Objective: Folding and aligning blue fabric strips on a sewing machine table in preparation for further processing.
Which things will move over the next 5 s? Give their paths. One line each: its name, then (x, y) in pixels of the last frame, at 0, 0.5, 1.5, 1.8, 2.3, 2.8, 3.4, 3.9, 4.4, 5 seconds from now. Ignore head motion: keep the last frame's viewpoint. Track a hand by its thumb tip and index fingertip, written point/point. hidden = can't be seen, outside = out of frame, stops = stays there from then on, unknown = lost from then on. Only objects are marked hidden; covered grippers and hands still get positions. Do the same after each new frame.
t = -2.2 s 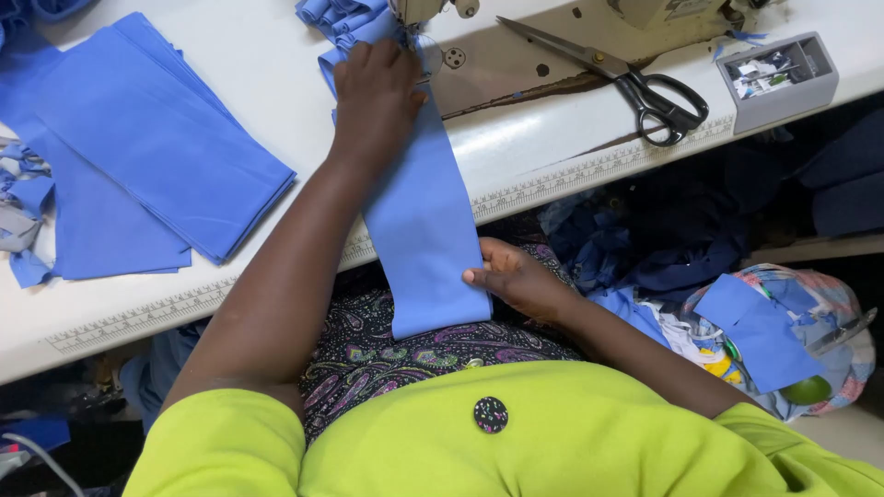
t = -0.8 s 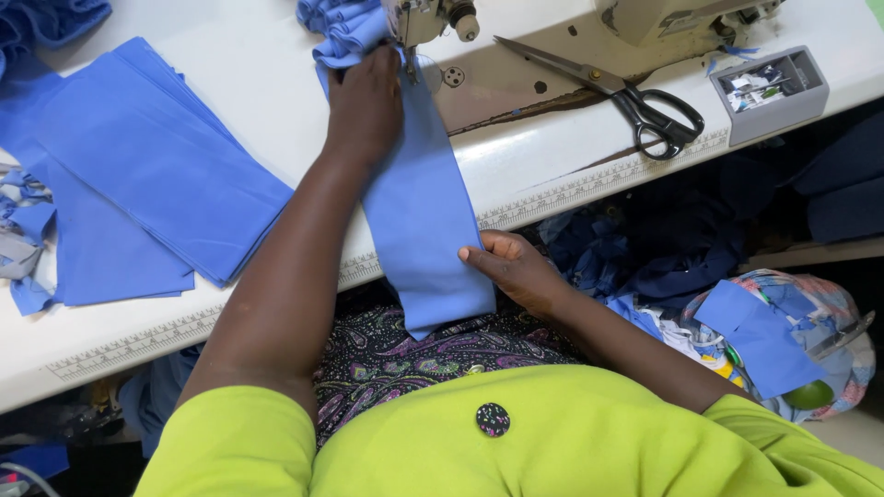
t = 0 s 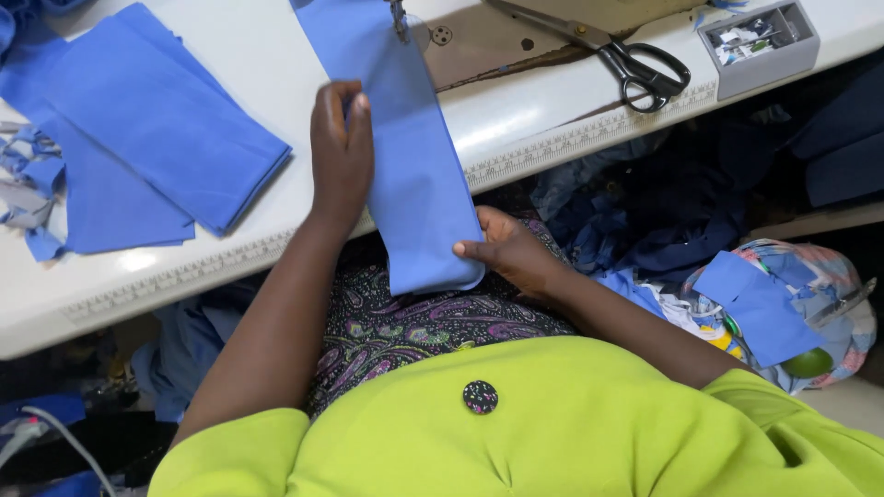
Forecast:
blue fabric strip: (403, 152) (399, 182) (385, 104) (365, 55) (381, 97) (384, 113) (372, 72) (358, 18) (342, 40) (342, 40)
left hand: (358, 98)/(363, 92) (423, 258)/(419, 250) (451, 181)/(431, 146) (434, 122)/(415, 92) (436, 173)/(430, 165) (445, 217)/(449, 207) (429, 179)/(435, 169) (394, 95)/(405, 82) (369, 128)/(372, 103) (232, 167)/(230, 170)
right hand: (458, 248)/(449, 219) (453, 260)/(447, 239) (445, 227)/(444, 234) (436, 188)/(451, 203) (453, 207)/(452, 219) (467, 213)/(470, 183) (447, 164)/(445, 162) (443, 84)/(419, 80) (435, 99)/(423, 77) (442, 120)/(435, 115)

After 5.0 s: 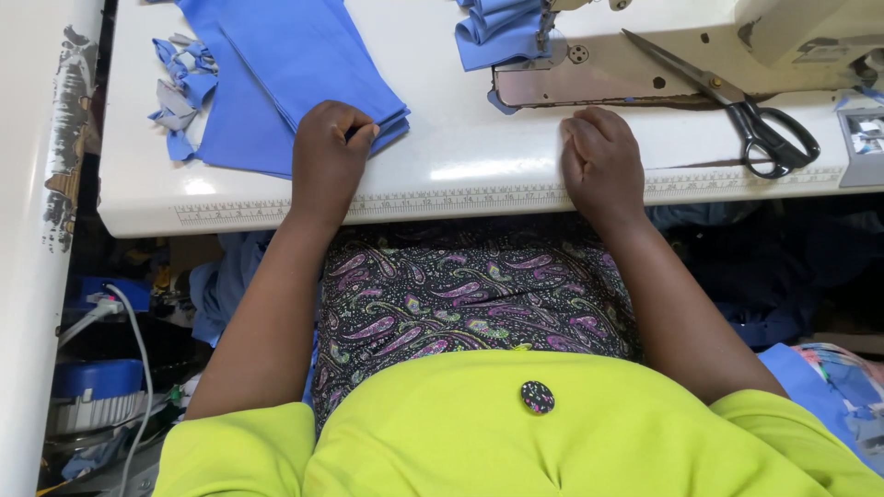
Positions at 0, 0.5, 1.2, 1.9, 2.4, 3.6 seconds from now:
blue fabric strip: (311, 58) (311, 62) (525, 227) (533, 253) (529, 247) (538, 249)
left hand: (373, 124)/(371, 126) (367, 131)/(366, 131) (546, 229)/(529, 216) (525, 205)/(524, 206) (524, 211)/(532, 213) (538, 202)/(544, 210)
right hand: (573, 133)/(566, 127) (573, 135)/(564, 128) (532, 208)/(539, 154) (542, 215)/(541, 194) (539, 217)/(541, 193) (554, 211)/(554, 193)

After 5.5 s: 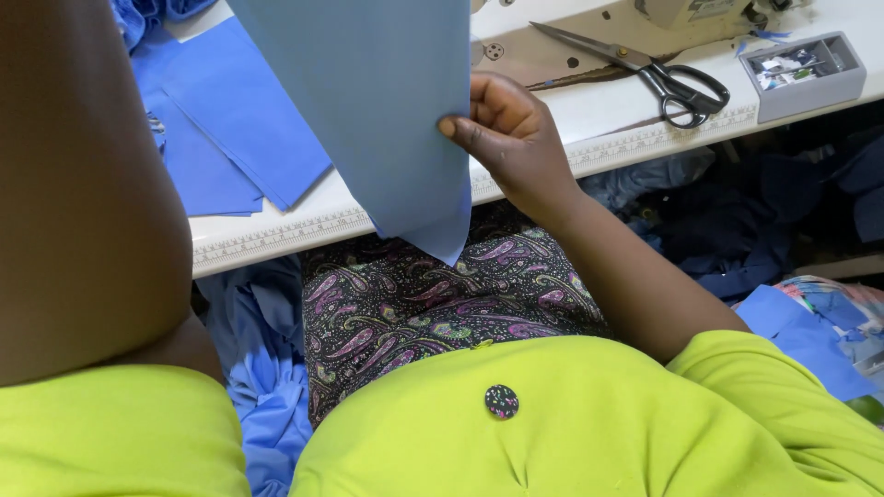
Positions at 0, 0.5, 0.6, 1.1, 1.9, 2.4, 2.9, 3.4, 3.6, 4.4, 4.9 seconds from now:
blue fabric strip: (380, 97) (446, 171) (448, 180) (454, 160) (454, 152) (455, 137) (454, 120) (458, 131) (460, 132) (449, 149) (451, 138)
right hand: (446, 127)/(437, 101) (484, 246)/(485, 219) (491, 252)/(490, 226) (496, 230)/(486, 211) (488, 212)/(473, 218) (490, 205)/(481, 205) (490, 183)/(491, 193) (482, 217)/(483, 200) (480, 218)/(484, 196) (503, 233)/(499, 221) (490, 246)/(494, 225)

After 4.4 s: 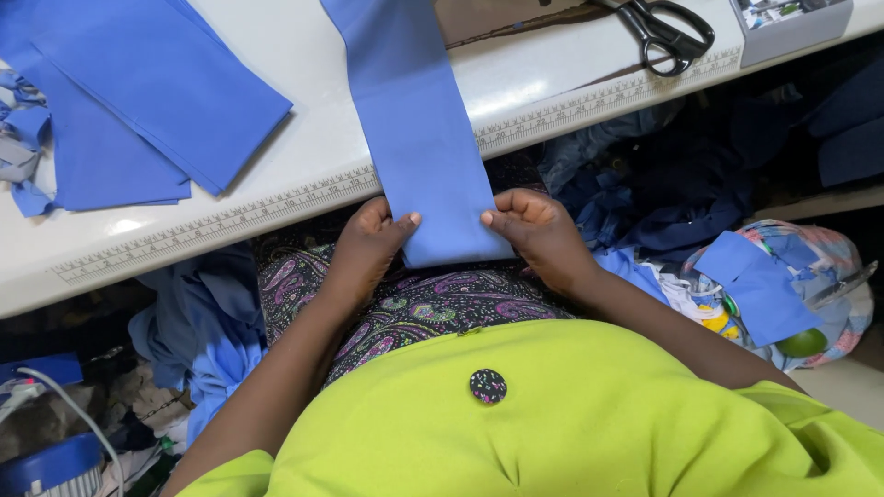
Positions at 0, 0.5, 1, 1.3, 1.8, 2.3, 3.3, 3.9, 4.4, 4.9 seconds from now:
blue fabric strip: (417, 124) (419, 111) (400, 49) (423, 90) (390, 36) (385, 20) (357, 2) stops
blue fabric strip: (163, 76) (163, 76) (163, 76) (163, 76) (163, 76) (163, 76) (153, 69) (158, 72) (182, 92) (418, 206)
left hand: (420, 208)/(415, 210) (414, 172)/(402, 150) (453, 121)/(442, 90) (432, 63)/(425, 34) (447, 126)/(448, 112) (425, 108)/(436, 99) (282, 139)/(277, 112) (244, 150)/(230, 139) (291, 175)/(295, 155) (414, 181)/(395, 172)
right hand: (484, 216)/(478, 202) (469, 231)/(472, 205) (460, 194)/(461, 191) (459, 144)/(468, 110) (461, 152)/(453, 117) (464, 112)/(451, 94) (448, 79)/(436, 68) (448, 80)/(436, 74) (416, 128)/(391, 151) (427, 196)/(385, 128)

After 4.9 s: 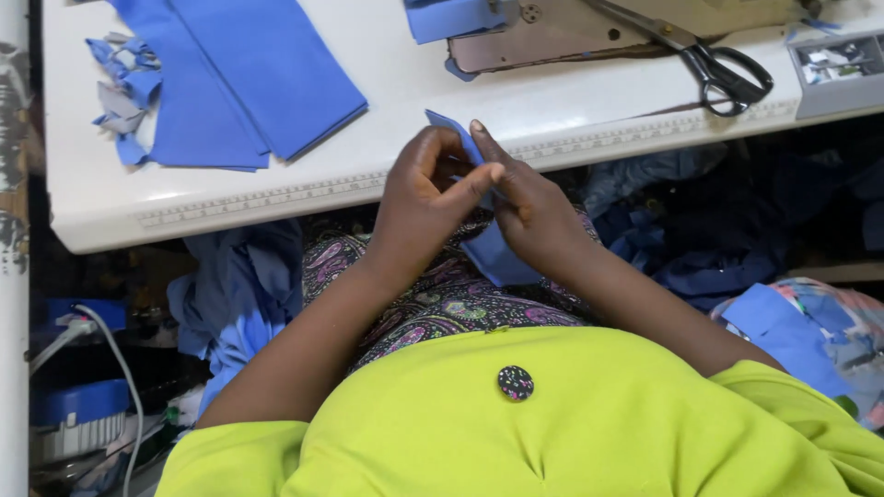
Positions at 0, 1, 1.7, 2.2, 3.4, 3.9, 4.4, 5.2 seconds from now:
blue fabric strip: (481, 200) (523, 205) (527, 197) (526, 205) (450, 119) (467, 87) (475, 165) (497, 152)
left hand: (497, 168)/(476, 160) (497, 171)/(501, 171) stops
right hand: (498, 188)/(475, 119) (513, 166)/(508, 157) (513, 175)/(509, 158) (508, 180)/(509, 156) (494, 217)/(485, 193) (511, 128)/(510, 74) (522, 241)/(494, 206) (512, 229)/(501, 228)

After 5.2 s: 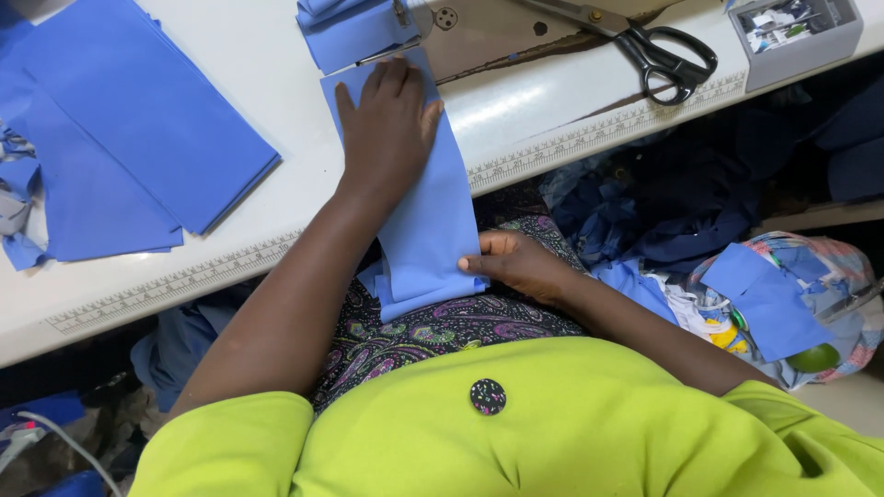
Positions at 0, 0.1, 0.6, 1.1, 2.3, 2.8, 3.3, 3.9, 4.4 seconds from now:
blue fabric strip: (421, 200) (419, 193) (417, 185) (419, 174) (405, 139) (420, 159) (420, 163) (421, 205) (419, 196)
left hand: (435, 102)/(417, 76) (433, 103)/(418, 68) (432, 88)/(415, 45) (433, 84)/(415, 40) (429, 149)/(427, 117) (403, 69)/(402, 46) (373, 55)/(376, 56) (414, 262)/(397, 255) (452, 310)/(442, 302)
right hand: (461, 264)/(451, 261) (459, 262)/(447, 260) (456, 251)/(446, 252) (455, 248)/(442, 245) (451, 245)/(445, 246) (455, 203)/(467, 216) (460, 251)/(453, 220) (474, 304)/(468, 292) (504, 307)/(491, 276)

